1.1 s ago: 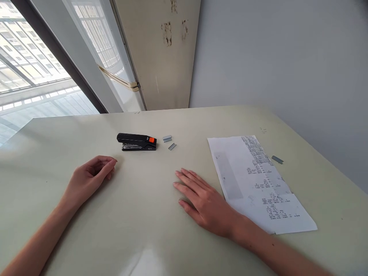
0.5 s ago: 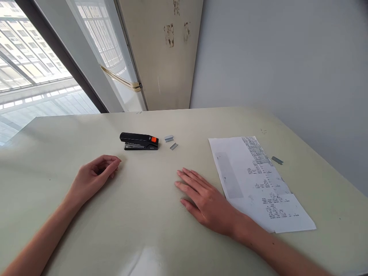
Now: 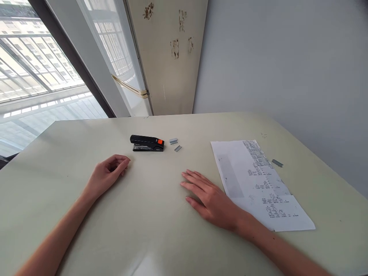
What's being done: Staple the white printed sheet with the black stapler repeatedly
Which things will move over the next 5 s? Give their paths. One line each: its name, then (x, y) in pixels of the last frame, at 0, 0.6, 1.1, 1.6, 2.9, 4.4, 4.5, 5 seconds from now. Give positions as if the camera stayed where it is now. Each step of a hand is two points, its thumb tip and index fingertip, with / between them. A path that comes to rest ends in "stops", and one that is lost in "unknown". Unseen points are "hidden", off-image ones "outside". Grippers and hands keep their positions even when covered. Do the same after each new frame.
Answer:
white printed sheet: (256, 182) (256, 182) (248, 182) (210, 215) (151, 223) (143, 219) stops
black stapler with orange button: (147, 143) (147, 143) (147, 143) (147, 143) (147, 143) (153, 142) (168, 147) (225, 178)
left hand: (131, 160)/(129, 165) (132, 162)/(130, 165) (133, 160)/(129, 163) (134, 160)/(130, 163) (142, 180)/(138, 167) (160, 145)/(157, 138) (176, 153)/(171, 143) (226, 181)/(227, 174)
right hand: (189, 199)/(179, 185) (293, 215)/(289, 192) (282, 218)/(279, 192) (261, 258)/(252, 224) (199, 173)/(193, 175) (205, 167)/(200, 169) (211, 160)/(206, 162) (237, 145)/(221, 155)

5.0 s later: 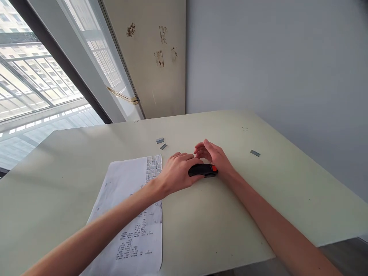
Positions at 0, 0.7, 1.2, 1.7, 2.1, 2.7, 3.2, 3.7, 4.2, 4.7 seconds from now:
black stapler with orange button: (200, 170) (194, 171) (193, 173) (192, 173) (194, 173) (194, 172) (192, 172) (191, 172) (191, 171) (192, 176)
silver strip of staples: (163, 146) (163, 146) (163, 146) (163, 146) (163, 146) (164, 157) (165, 173) (166, 173) (168, 175) (171, 185)
left hand: (201, 173)/(203, 167) (179, 178)/(177, 169) (177, 176)/(175, 175) (165, 181)/(164, 175) (167, 149)/(163, 145) (162, 158)/(166, 156) (164, 176)/(168, 172) (167, 175)/(169, 172) (170, 180)/(171, 172) (168, 189)/(170, 186)
right hand: (205, 139)/(196, 149) (198, 145)/(196, 156) (188, 160)/(189, 166) (190, 159)/(190, 165) (189, 159)/(191, 164) (190, 159)/(190, 163) (189, 159)/(190, 164) (189, 159)/(190, 165) (189, 159)/(190, 164) (191, 152)/(191, 162)

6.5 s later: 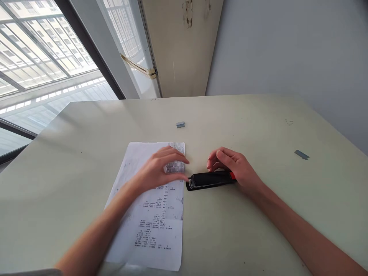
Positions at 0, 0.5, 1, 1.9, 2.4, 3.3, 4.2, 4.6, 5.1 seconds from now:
white printed sheet: (149, 199) (144, 202) (148, 205) (158, 208) (159, 209) (157, 216) stops
black stapler with orange button: (212, 180) (212, 183) (212, 183) (215, 183) (214, 183) (212, 187) (207, 186) stops
left hand: (190, 179)/(189, 165) (162, 144)/(156, 145) (160, 144)/(157, 149) (163, 147)/(164, 147) (183, 217)/(196, 196) (189, 225)/(200, 200) (191, 226)/(200, 199) unknown
right hand: (215, 151)/(210, 164) (213, 155)/(210, 167) (212, 157)/(209, 168) (213, 157)/(209, 168) (214, 155)/(211, 166) (200, 155)/(200, 162) (183, 161)/(182, 162) stops

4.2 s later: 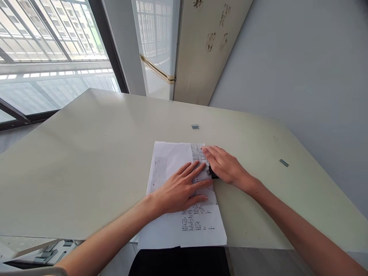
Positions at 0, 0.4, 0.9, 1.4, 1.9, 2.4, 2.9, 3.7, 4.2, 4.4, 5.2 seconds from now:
white printed sheet: (181, 192) (181, 192) (182, 192) (182, 194) (180, 194) (166, 189) (166, 188) (249, 164) (256, 163) stops
black stapler with orange button: (221, 172) (221, 171) (220, 172) (223, 170) (225, 168) (223, 170) (232, 152) (253, 139) (247, 143) (240, 144) (201, 151)
right hand: (205, 150)/(199, 153) (204, 151)/(199, 153) (204, 150)/(199, 153) (203, 153)/(199, 151) (199, 154)/(196, 147) (226, 174)/(222, 167) (232, 154)/(231, 154) (253, 143)/(255, 140) (247, 146)/(250, 142) (240, 148)/(242, 145) (219, 144)/(208, 146)

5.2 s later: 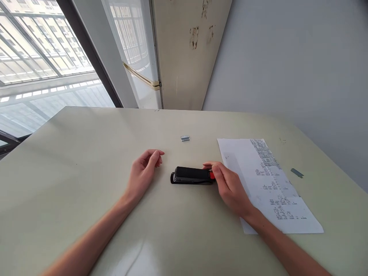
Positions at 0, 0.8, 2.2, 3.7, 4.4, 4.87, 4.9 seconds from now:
black stapler with orange button: (193, 176) (193, 176) (196, 176) (195, 175) (193, 176) (183, 164) (181, 161)
left hand: (160, 151)/(163, 158) (137, 144)/(143, 147) (163, 164)/(167, 153) (171, 177)/(180, 166) (170, 170)/(174, 163) (158, 156)/(153, 176) (158, 156)/(153, 175)
right hand: (214, 167)/(202, 168) (213, 168)/(202, 172) (200, 181)/(200, 170) (198, 182)/(201, 169) (196, 186)/(196, 173) (187, 169)/(186, 159) (184, 166)/(184, 157)

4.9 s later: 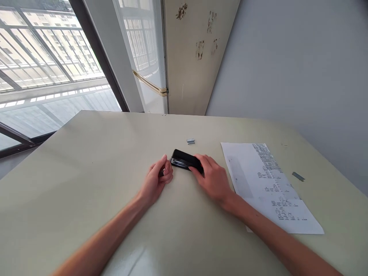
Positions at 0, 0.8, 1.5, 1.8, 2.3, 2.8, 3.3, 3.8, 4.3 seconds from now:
black stapler with orange button: (188, 162) (174, 145) (174, 145) (174, 145) (174, 145) (174, 145) (177, 143) stops
silver strip of staples: hidden (176, 182) (289, 160) stops
left hand: (170, 155)/(165, 172) (172, 159)/(190, 163) (178, 159)/(191, 167) (179, 159)/(190, 166) (183, 162)/(191, 166) (181, 162)/(187, 158) (180, 160)/(183, 153) (179, 159)/(182, 162) (185, 161)/(185, 168)
right hand: (192, 165)/(191, 157) (175, 189)/(174, 179) (285, 162)/(286, 159) (287, 168)/(287, 159) (276, 204)/(271, 184) stops

